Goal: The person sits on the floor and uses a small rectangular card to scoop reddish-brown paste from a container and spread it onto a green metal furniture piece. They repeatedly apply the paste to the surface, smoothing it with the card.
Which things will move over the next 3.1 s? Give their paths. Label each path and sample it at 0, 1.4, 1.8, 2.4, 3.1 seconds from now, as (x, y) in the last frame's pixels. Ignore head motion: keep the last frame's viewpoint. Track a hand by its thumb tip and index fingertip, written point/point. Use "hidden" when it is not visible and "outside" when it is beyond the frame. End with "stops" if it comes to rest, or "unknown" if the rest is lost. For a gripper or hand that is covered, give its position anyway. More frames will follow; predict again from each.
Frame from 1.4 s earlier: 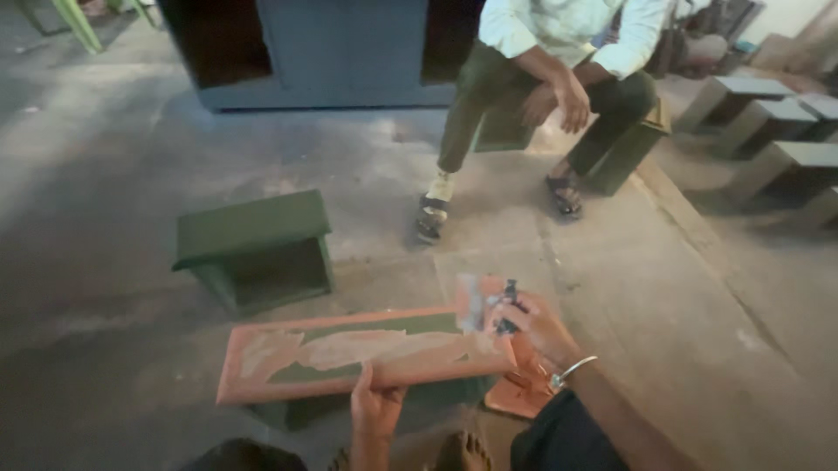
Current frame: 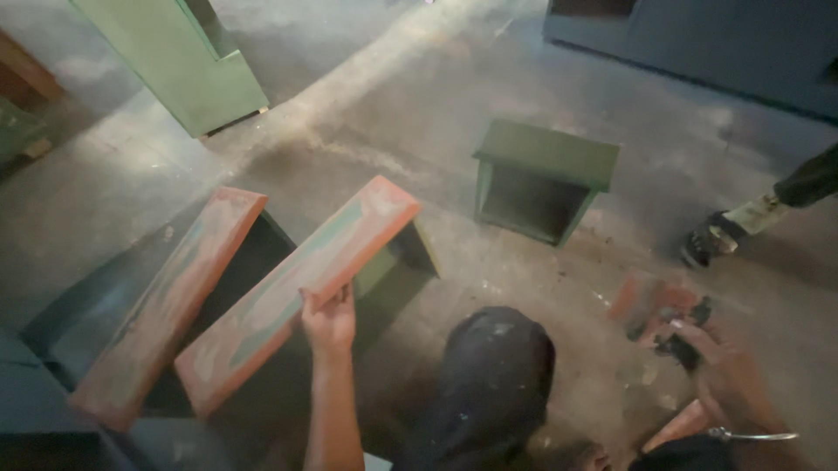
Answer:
small green metal drawer: (545, 167) (541, 193) (569, 206) (632, 235) (684, 247)
paste-smeared rectangular scraper card: (655, 311) (736, 449) (716, 434) (742, 441) (713, 458)
left hand: (299, 290)/(314, 269) (536, 168)/(547, 170) unknown
right hand: (687, 336)/(672, 318) (743, 459)/(743, 460) (714, 444)/(716, 428) (731, 447)/(735, 442) (708, 450)/(709, 450)

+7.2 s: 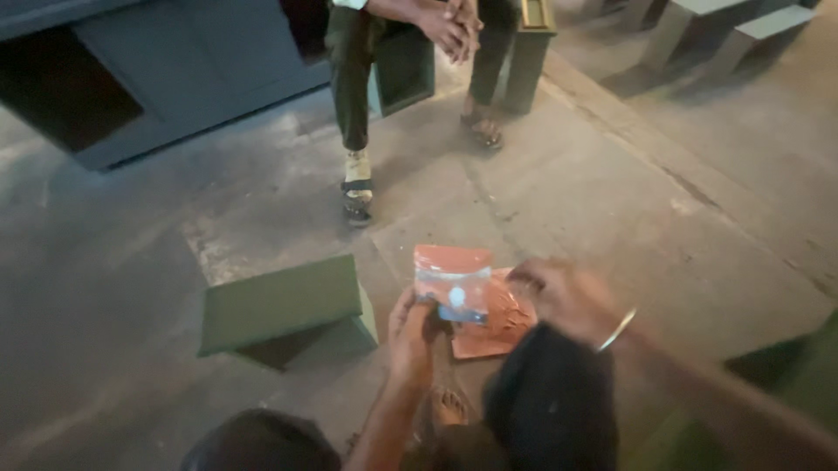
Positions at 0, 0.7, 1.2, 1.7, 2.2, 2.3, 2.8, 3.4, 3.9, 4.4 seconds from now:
paste-smeared rectangular scraper card: (452, 281) (378, 289) (319, 310) (378, 266) (399, 247) (397, 252) (395, 259) (422, 245) (430, 241) (410, 265)
left hand: (427, 298)/(437, 286) (364, 317)/(373, 316) (308, 348)/(313, 339) (363, 286)/(373, 279) (352, 302)/(365, 309) (361, 313)/(371, 318) (380, 322)/(382, 324) (439, 337)/(436, 322) (357, 323)/(368, 314) (280, 324)/(307, 320)
right hand: (515, 279)/(516, 270) (452, 178)/(413, 165) (383, 239)/(359, 255) (401, 285)/(387, 285) (420, 257)/(407, 256) (418, 260)/(406, 257) (416, 264)/(406, 263) (437, 255)/(428, 251) (438, 258)/(429, 248) (430, 269)/(422, 266)

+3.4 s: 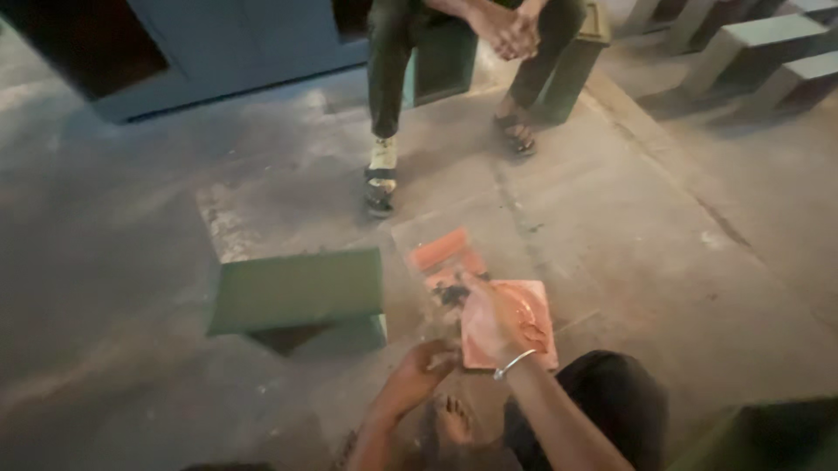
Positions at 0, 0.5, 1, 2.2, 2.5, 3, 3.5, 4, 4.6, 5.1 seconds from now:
small green metal drawer: (299, 294) (299, 294) (288, 309) (298, 338) (310, 354) (312, 356) (313, 349) stops
paste-smeared rectangular scraper card: (449, 264) (460, 263) (434, 284) (415, 305) (408, 307) (410, 306) (442, 293) (429, 292) (438, 289) (423, 298)
left hand: (453, 363)/(449, 344) (374, 341)/(386, 332) (285, 322)/(311, 319) (315, 350)/(331, 344) (329, 365)/(341, 352) (363, 375)/(387, 371) (385, 387)/(406, 393) (344, 335)/(341, 318) (337, 334)/(312, 303) (433, 380)/(421, 352)
right hand: (463, 277)/(454, 271) (466, 282)/(458, 270) (455, 292)/(446, 287) (436, 308)/(428, 304) (430, 309)/(421, 306) (434, 304)/(424, 302) (463, 295)/(455, 295) (450, 295)/(443, 293) (457, 294)/(450, 292) (441, 307)/(436, 299)

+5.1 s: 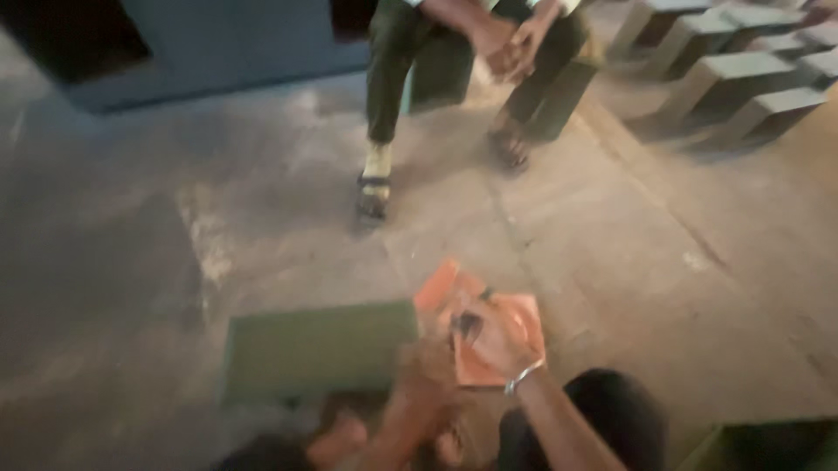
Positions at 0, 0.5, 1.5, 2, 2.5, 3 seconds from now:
paste-smeared rectangular scraper card: (449, 296) (410, 303) (429, 325) (406, 300) (427, 327) (427, 313)
left hand: (446, 378)/(436, 348) (348, 285)/(343, 264) (351, 297)/(347, 281) (348, 288)/(341, 280) (341, 286)/(337, 268) (367, 291)/(356, 269)
right hand: (468, 307)/(463, 298) (429, 310)/(417, 298) (442, 345)/(433, 342) (420, 304)/(405, 292) (444, 334)/(426, 331) (445, 336)/(433, 320)

